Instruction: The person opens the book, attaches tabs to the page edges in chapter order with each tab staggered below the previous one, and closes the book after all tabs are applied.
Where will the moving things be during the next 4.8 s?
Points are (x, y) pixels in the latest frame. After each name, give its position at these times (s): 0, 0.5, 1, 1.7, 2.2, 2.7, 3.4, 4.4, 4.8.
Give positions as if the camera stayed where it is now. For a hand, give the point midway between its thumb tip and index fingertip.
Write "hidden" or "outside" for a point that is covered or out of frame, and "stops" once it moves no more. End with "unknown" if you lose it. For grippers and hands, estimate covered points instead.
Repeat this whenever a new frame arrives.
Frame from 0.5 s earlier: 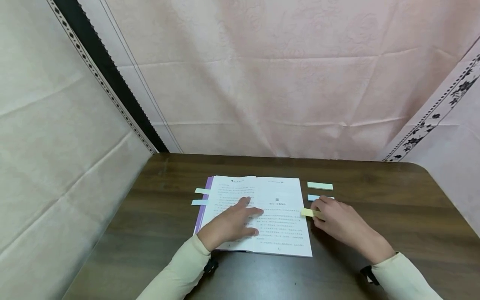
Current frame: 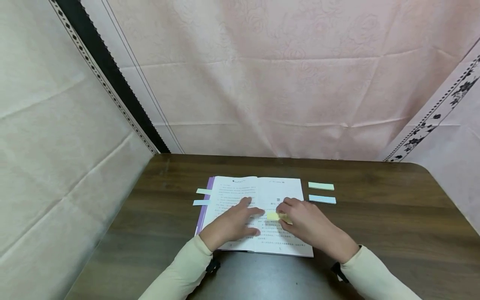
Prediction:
yellow sticky tab pad: (278, 217) (273, 222) (272, 224) (266, 224) (265, 223) (274, 225) stops
single yellow sticky tab: hidden hidden hidden hidden hidden (278, 220) (309, 212) (308, 214) (310, 216)
right hand: (279, 219) (273, 225) (271, 225) (268, 225) (269, 225) (277, 220) (305, 213) stops

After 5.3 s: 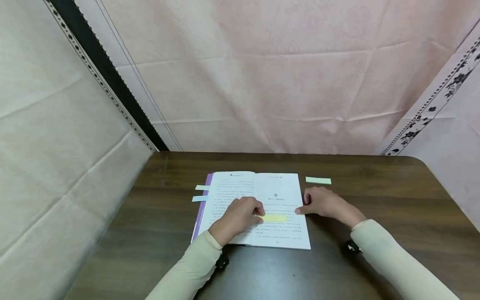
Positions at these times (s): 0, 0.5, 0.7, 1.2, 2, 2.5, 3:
purple-covered book: (253, 209) (253, 209) (253, 209) (253, 209) (253, 209) (255, 209) (272, 208)
yellow sticky tab pad: (274, 217) (274, 218) (269, 219) (305, 202) (319, 203) stops
left hand: (261, 219) (263, 220) (262, 221) (261, 226) (238, 233) (213, 205) (264, 200)
right hand: (301, 209) (276, 221) (273, 223) (306, 204) (289, 229) (288, 237) (289, 209)

